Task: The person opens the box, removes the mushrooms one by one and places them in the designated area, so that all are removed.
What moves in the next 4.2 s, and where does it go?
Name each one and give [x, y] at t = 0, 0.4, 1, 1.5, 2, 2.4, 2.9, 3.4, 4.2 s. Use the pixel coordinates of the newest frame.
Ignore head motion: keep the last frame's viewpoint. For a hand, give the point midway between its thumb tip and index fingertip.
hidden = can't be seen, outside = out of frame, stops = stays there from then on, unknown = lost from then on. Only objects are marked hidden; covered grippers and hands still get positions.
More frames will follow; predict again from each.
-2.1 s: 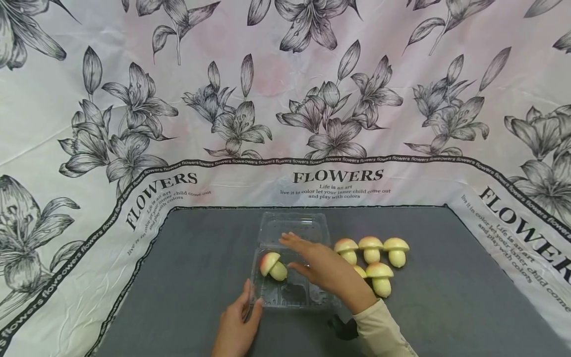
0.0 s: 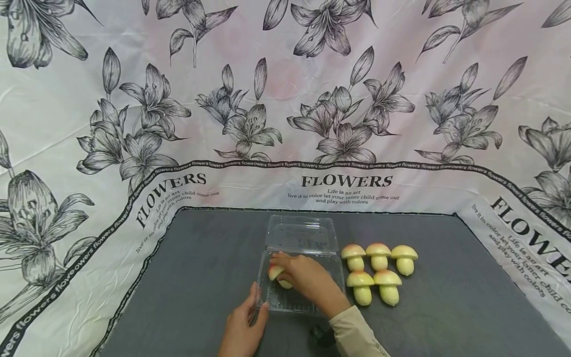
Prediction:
yellow toy mushroom with a red-tinted cap: [279, 275] [281, 276] [282, 278] [288, 274] [295, 269] [302, 267] [312, 267] [324, 265] [340, 265]
right hand: [278, 268] [279, 269] [283, 266] [291, 262] [298, 258] [306, 256] [317, 255] [329, 253] [347, 254]

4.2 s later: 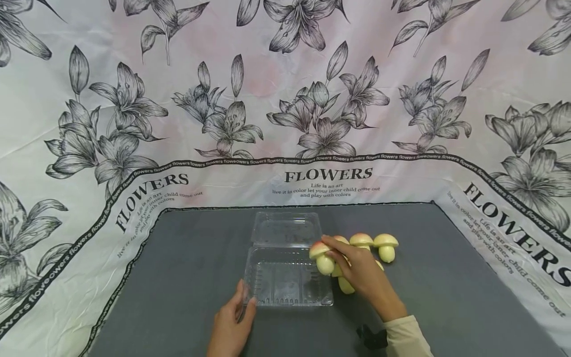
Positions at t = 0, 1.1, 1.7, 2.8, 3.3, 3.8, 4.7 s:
yellow toy mushroom with a red-tinted cap: [323, 257] [360, 257] [380, 259] [397, 266] [395, 270] [395, 271] [393, 275]
right hand: [329, 246] [368, 247] [389, 248] [404, 255] [398, 258] [396, 260] [395, 263]

